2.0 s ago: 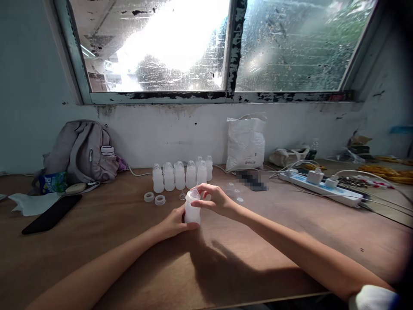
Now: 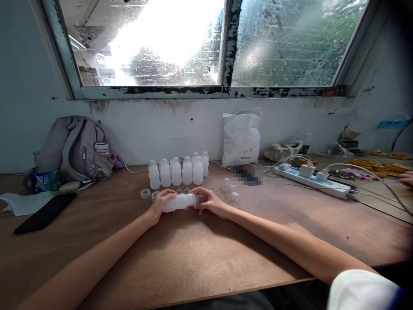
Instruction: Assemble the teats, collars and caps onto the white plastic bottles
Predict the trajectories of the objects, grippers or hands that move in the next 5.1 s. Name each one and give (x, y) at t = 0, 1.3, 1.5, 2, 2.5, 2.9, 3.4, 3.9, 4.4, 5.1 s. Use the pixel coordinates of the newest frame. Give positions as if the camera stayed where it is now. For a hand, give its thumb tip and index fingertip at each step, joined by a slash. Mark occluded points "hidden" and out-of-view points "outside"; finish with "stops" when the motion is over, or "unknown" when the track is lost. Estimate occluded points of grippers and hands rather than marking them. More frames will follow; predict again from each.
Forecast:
white plastic bottle: (176, 203) (177, 203) (178, 204) (180, 206) (179, 203) (182, 205) (184, 198) (189, 189) (182, 193) (176, 213)
white collar with teat: (192, 200) (192, 199) (194, 201) (195, 204) (193, 203) (196, 210) (194, 220) (195, 216) (196, 198) (193, 214)
clear plastic cap: (234, 197) (234, 197) (234, 197) (234, 197) (234, 197) (234, 197) (234, 197) (234, 197) (234, 197) (202, 203)
left hand: (177, 194)/(177, 195) (177, 193)/(178, 195) (176, 194)/(178, 195) (179, 195)/(180, 198) (174, 191)/(175, 194) (179, 194)/(181, 197) (186, 180)/(188, 185) (190, 164)/(194, 170) (181, 181)/(180, 185) (178, 220)/(176, 207)
right hand: (195, 208)/(190, 193) (192, 197)/(193, 199) (195, 192)/(195, 202) (193, 194)/(196, 208) (191, 198)/(193, 206) (191, 222)/(190, 210) (199, 225)/(194, 224) (204, 221)/(190, 217) (223, 192)/(224, 187) (208, 200)/(204, 197)

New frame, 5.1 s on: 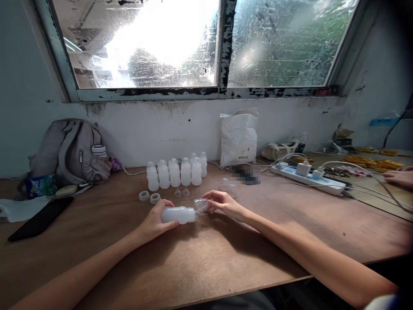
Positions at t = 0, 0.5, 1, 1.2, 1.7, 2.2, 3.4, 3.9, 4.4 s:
white plastic bottle: (175, 215) (175, 215) (176, 215) (176, 215) (176, 216) (176, 222) (168, 192) (180, 146) (183, 163)
white collar with teat: (192, 215) (192, 213) (192, 213) (192, 213) (193, 214) (194, 219) (178, 178) (183, 135) hidden
clear plastic cap: (201, 205) (204, 202) (206, 208) (203, 214) (203, 214) (202, 219) (181, 173) (184, 130) (184, 150)
left hand: (177, 222)/(174, 208) (176, 220)/(174, 209) (177, 220)/(175, 210) (177, 220)/(175, 210) (178, 222)/(177, 210) (178, 231)/(177, 213) (168, 203)/(163, 191) (155, 198)/(158, 196) (160, 204)/(160, 193)
right hand: (207, 201)/(203, 198) (210, 196)/(207, 194) (207, 198)/(211, 206) (205, 201)/(210, 215) (204, 222)/(201, 210) (203, 226)/(197, 211) (183, 173)/(178, 165) (182, 135)/(181, 129) (184, 156)/(181, 151)

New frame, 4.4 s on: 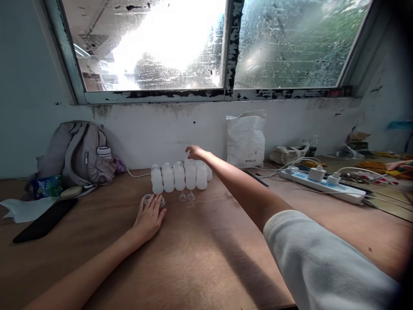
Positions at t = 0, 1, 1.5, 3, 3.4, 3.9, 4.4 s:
white screw collar: (161, 203) (165, 206) (170, 209) (178, 215) (180, 216) (179, 219) (177, 221)
clear silicone teat: (190, 196) (190, 196) (191, 196) (179, 215) (180, 215) (179, 225) (177, 224)
left hand: (165, 210)/(164, 197) (165, 213)/(167, 208) (169, 214)/(169, 213) (175, 224)/(177, 217) (177, 224)/(178, 211) (175, 223)/(177, 215) (173, 224)/(175, 219)
right hand: (189, 159)/(186, 153) (192, 153)/(186, 151) (192, 201)/(192, 192) (186, 220)/(183, 207) (183, 217)/(179, 209) (186, 225)/(179, 214) (184, 222)/(180, 218)

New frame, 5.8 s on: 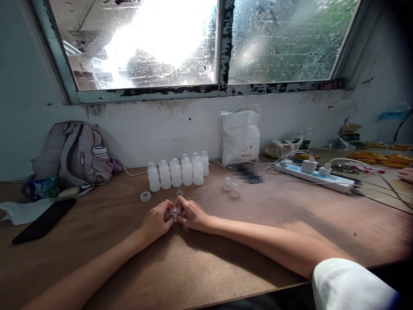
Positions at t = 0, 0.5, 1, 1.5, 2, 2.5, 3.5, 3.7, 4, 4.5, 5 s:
white screw collar: (175, 213) (175, 213) (175, 215) (175, 216) (170, 212) (172, 211) (170, 209) (169, 210) (164, 204) (151, 193) (164, 185)
clear silicone teat: (175, 214) (175, 216) (175, 217) (175, 217) (171, 205) (172, 205) (170, 205) (169, 205) (163, 201) (150, 191) (162, 182)
white plastic bottle: hidden hidden hidden hidden hidden hidden (172, 163) (173, 158) (166, 144) (167, 199) (168, 197)
left hand: (171, 217)/(174, 212) (170, 216)/(173, 212) (171, 216)/(173, 215) (171, 218)/(172, 217) (169, 216)/(169, 213) (171, 216)/(172, 213) (171, 210)/(170, 203) (170, 210)/(170, 205) (163, 203)/(163, 200) (148, 191)/(150, 191) (162, 183)/(163, 182)
right hand: (179, 217)/(177, 209) (180, 216)/(176, 210) (179, 217)/(177, 212) (180, 218)/(177, 213) (176, 216)/(174, 209) (179, 177)/(176, 176) (159, 156)/(162, 154) (164, 154)/(167, 151) (166, 135)/(168, 134) (167, 190)/(164, 180) (165, 207)/(164, 193)

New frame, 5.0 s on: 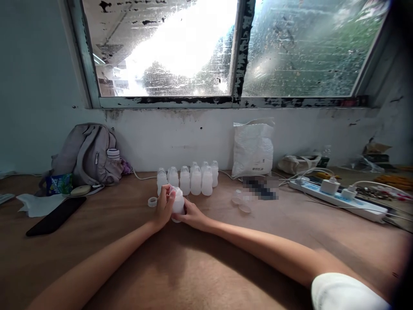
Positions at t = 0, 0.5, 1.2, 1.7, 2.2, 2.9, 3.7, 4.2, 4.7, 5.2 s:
white screw collar: (175, 193) (178, 193) (179, 193) (178, 191) (178, 184) (201, 183) (206, 174) (205, 177) (213, 185) (212, 177)
clear silicone teat: (174, 189) (178, 191) (179, 190) (179, 188) (177, 180) (202, 179) (207, 171) (205, 174) (213, 180) (209, 179)
white plastic bottle: (178, 206) (179, 207) (179, 207) (179, 206) (180, 198) (199, 208) (205, 194) (205, 204) (207, 203) (210, 201)
left hand: (173, 191)/(174, 189) (180, 194)/(179, 188) (174, 195)/(172, 188) (172, 193)/(172, 188) (179, 188)/(182, 187) (194, 188)/(204, 195) (211, 190)/(215, 191) (210, 204)/(210, 201) unknown
right hand: (174, 216)/(174, 200) (174, 216)/(174, 199) (175, 215)/(174, 198) (175, 213)/(175, 198) (179, 207)/(175, 191) (209, 184)/(195, 180) (203, 171)/(198, 175) (199, 181)/(196, 182) (205, 185)/(203, 185) (206, 174)/(201, 176)

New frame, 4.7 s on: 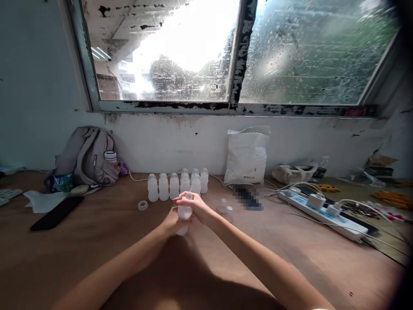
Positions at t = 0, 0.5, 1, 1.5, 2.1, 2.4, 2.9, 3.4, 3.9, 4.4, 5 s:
white screw collar: (186, 201) (185, 194) (183, 195) (183, 197) (191, 200) (193, 201) (192, 201) (191, 200) (191, 202) (186, 213) (193, 207)
clear silicone teat: (187, 196) (185, 194) (184, 192) (183, 192) (195, 196) (197, 198) (196, 197) (195, 198) (196, 201) (191, 213) hidden
white plastic bottle: (182, 215) (183, 215) (180, 213) (180, 212) (182, 211) (183, 213) (182, 212) (180, 211) (177, 210) (172, 214) (182, 213)
clear plastic cap: (223, 206) (223, 206) (223, 206) (220, 204) (199, 192) (199, 196) (196, 196) (196, 196) (198, 200) (193, 213) (201, 206)
right hand: (178, 201)/(179, 200) (179, 192)/(177, 192) (180, 196)/(180, 192) (217, 202)/(218, 198) (201, 184)/(202, 188) (196, 187)/(203, 196) (193, 188)/(198, 196) (193, 188)/(195, 194) (195, 194)/(190, 196) (183, 199)/(184, 205) (188, 185)/(191, 197)

